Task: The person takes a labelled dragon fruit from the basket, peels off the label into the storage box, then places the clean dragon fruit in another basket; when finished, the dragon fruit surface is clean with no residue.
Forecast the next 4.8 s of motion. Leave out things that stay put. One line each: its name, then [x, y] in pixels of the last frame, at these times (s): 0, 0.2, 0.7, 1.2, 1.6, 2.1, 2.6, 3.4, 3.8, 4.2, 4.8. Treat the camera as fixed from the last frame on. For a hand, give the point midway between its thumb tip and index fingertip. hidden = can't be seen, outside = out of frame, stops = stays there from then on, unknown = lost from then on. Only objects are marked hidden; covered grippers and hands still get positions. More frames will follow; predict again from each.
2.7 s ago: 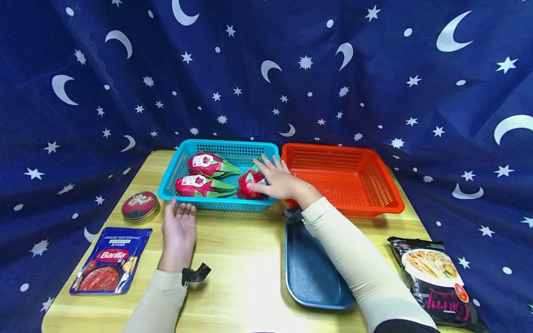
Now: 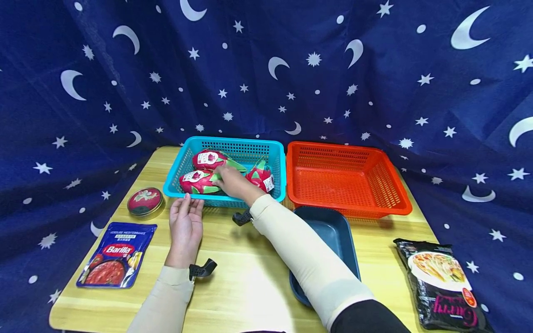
pink dragon fruit: [200, 182] [201, 181] [201, 175] [199, 176] [210, 197] [228, 228] [234, 231] [243, 230] stops
white and pink fruit label: [195, 176] [195, 175] [195, 167] [193, 166] [205, 188] [221, 220] [226, 225] [242, 221] stops
left hand: [188, 197] [188, 197] [187, 197] [188, 197] [189, 200] [188, 197] [188, 197] [189, 197] [226, 208] [249, 224] [250, 228]
right hand: [215, 179] [214, 177] [216, 170] [218, 172] [232, 192] [248, 223] [252, 227] [267, 232] [268, 232] [269, 233] [256, 227]

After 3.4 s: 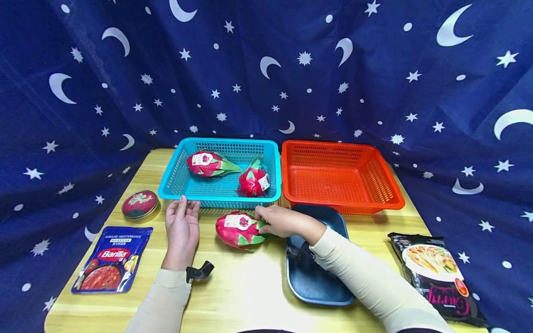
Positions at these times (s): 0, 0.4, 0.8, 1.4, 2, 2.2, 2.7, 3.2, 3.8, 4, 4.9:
white and pink fruit label: [238, 221] [239, 223] [239, 223] [238, 224] [236, 237] [248, 231] [305, 220] [308, 233] stops
left hand: [184, 199] [221, 208] [244, 224] [247, 227] [247, 229] [247, 228] [247, 227] [247, 227] [246, 227] [247, 226] [244, 232]
right hand: [263, 230] [264, 231] [265, 232] [252, 226] [249, 233] [261, 229] [317, 221] [321, 231] [333, 213] [358, 205] [375, 205]

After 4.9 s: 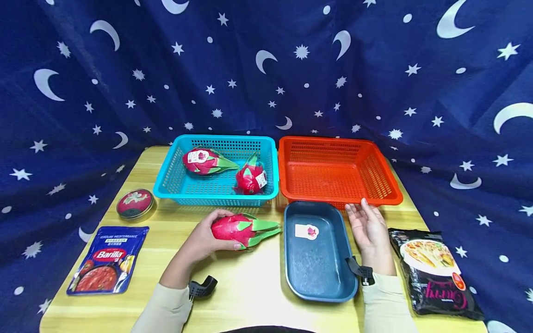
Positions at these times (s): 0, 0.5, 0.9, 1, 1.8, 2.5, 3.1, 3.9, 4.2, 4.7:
pink dragon fruit: [236, 229] [224, 230] [251, 183] [269, 172] [315, 164] [311, 161] [304, 163] stops
left hand: [241, 231] [228, 228] [256, 183] [275, 170] [324, 165] [311, 152] [268, 151] [232, 185] [203, 198] [192, 196]

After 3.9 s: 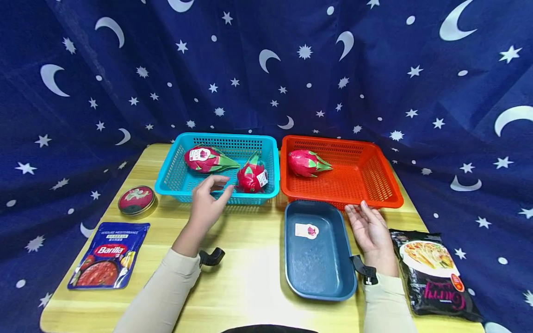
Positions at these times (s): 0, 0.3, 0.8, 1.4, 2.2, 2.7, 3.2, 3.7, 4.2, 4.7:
pink dragon fruit: [252, 177] [252, 177] [252, 177] [252, 177] [250, 178] [249, 177] [246, 177] [243, 176] stops
white and pink fruit label: [262, 179] [262, 179] [262, 179] [262, 179] [262, 179] [257, 177] [253, 176] [248, 174] stops
left hand: [234, 183] [204, 195] [193, 193] stops
right hand: [371, 205] [371, 205] [372, 206] [367, 212] [258, 177] [258, 171] [252, 175] [248, 176] [248, 173] [250, 164]

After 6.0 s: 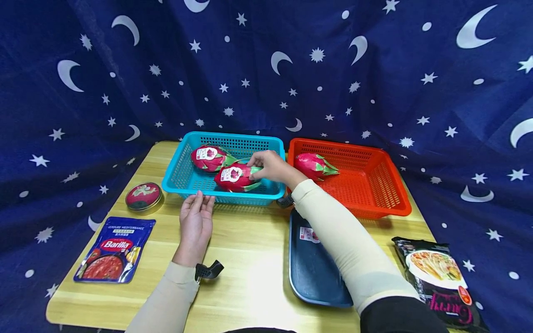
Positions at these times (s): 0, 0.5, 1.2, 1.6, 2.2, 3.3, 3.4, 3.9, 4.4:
pink dragon fruit: [236, 178] [237, 178] [237, 242] [241, 239] [246, 234] stops
white and pink fruit label: [232, 174] [235, 171] [234, 239] [242, 234] [249, 226] [310, 255] [312, 255] stops
left hand: [200, 194] [201, 193] [203, 196] [226, 211] [251, 234] stops
right hand: [253, 174] [261, 175] [260, 237] [266, 235] [260, 223] [322, 253] [325, 250] [358, 219] [380, 209]

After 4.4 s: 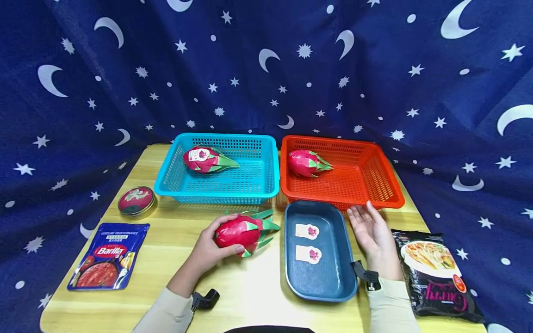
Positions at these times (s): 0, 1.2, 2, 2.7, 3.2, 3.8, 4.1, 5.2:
pink dragon fruit: [240, 233] [231, 229] [315, 172] [316, 181] [314, 182] stops
left hand: [245, 233] [225, 231] [323, 169] [326, 177] [317, 177] [283, 185] [234, 185] [195, 196]

